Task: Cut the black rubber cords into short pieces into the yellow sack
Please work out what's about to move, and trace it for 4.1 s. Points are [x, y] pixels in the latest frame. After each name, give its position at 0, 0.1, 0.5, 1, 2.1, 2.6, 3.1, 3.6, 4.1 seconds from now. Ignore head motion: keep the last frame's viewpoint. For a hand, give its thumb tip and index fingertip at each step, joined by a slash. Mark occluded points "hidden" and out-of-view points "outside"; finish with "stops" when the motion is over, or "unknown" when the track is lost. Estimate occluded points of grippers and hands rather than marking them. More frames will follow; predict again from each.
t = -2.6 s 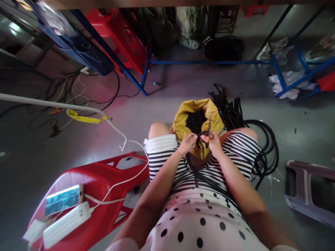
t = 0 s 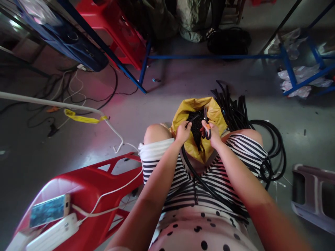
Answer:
orange and black scissors: [206, 127] [207, 126] [199, 125] [197, 122] [214, 131] [210, 133] [208, 137] [207, 140] [205, 140]
long black rubber cords: [197, 177] [197, 176] [189, 176] [193, 180] [204, 173] [201, 172] [196, 175] [193, 176] [194, 178]
right hand: [199, 119]/[204, 127] [201, 119]/[205, 128] [194, 128]/[201, 127] [194, 127]/[197, 124] [207, 130]/[216, 136] [202, 135]/[212, 137] [201, 135]/[210, 139] [200, 137]/[209, 141] [198, 139]/[209, 142]

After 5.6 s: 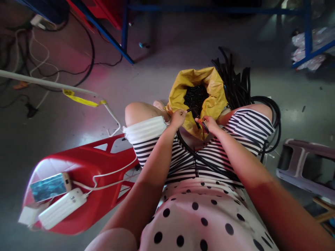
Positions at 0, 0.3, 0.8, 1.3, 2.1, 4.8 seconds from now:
orange and black scissors: [202, 123] [201, 122] [202, 121] [201, 119] [200, 123] [189, 122]
right hand: [191, 119]/[203, 122] [190, 120]/[202, 122] [191, 118]/[202, 121] [192, 116]/[201, 121] [190, 120]/[201, 122] [218, 123]/[219, 121]

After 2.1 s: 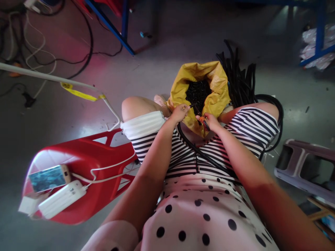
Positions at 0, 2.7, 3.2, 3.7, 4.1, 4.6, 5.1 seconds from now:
orange and black scissors: [202, 120] [191, 118] [191, 123] [191, 120] [195, 119] [196, 116] [206, 112]
long black rubber cords: [195, 149] [199, 147] [200, 153] [199, 147] [202, 149] [201, 150] [200, 147]
left hand: [189, 107]/[189, 111] [192, 113]/[191, 110] [193, 115]/[191, 112] [192, 114]/[190, 111] [196, 113]/[195, 110] [197, 100]/[193, 106] [192, 98]/[190, 101]
right hand: [191, 116]/[203, 119] [220, 120]/[220, 118] unknown

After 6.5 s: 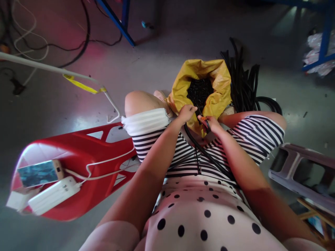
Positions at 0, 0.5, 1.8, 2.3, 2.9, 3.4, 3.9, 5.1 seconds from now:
orange and black scissors: [203, 120] [202, 122] [202, 122] [205, 114] [204, 116] [205, 115] [203, 121] [203, 117]
left hand: [197, 108]/[195, 113] [197, 109]/[194, 112] [184, 100]/[185, 103] [193, 101]/[194, 101] [194, 103]/[197, 103] [195, 104]/[198, 105] [193, 112]/[196, 114] [190, 103]/[191, 104]
right hand: [194, 115]/[202, 122] [192, 118]/[200, 124] [189, 122]/[198, 123] [196, 110]/[205, 115] [195, 111]/[205, 116] [195, 111]/[204, 116] [194, 116]/[202, 123] [194, 113]/[201, 119]

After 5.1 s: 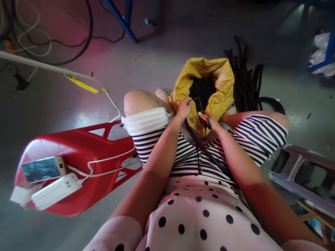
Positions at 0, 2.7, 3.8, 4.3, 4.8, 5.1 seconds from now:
long black rubber cords: [199, 145] [209, 142] [198, 148] [198, 148] [198, 148] [204, 146]
left hand: [192, 102]/[193, 104] [187, 96]/[188, 97] [198, 102]/[198, 104] [199, 109]/[199, 110] [198, 107]/[197, 110] [186, 96]/[187, 97]
right hand: [196, 112]/[203, 118] [193, 128]/[198, 123] [196, 112]/[205, 116] [196, 113]/[203, 117] [195, 113]/[205, 118] [189, 125]/[196, 124]

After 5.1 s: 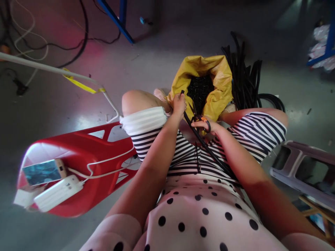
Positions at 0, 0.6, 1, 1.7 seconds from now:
orange and black scissors: [201, 121] [205, 114] stops
left hand: [183, 95]/[184, 96] [195, 98]/[195, 98] [196, 101]/[198, 102] [197, 101]/[198, 102]
right hand: [187, 124]/[195, 123] [194, 110]/[203, 114] stops

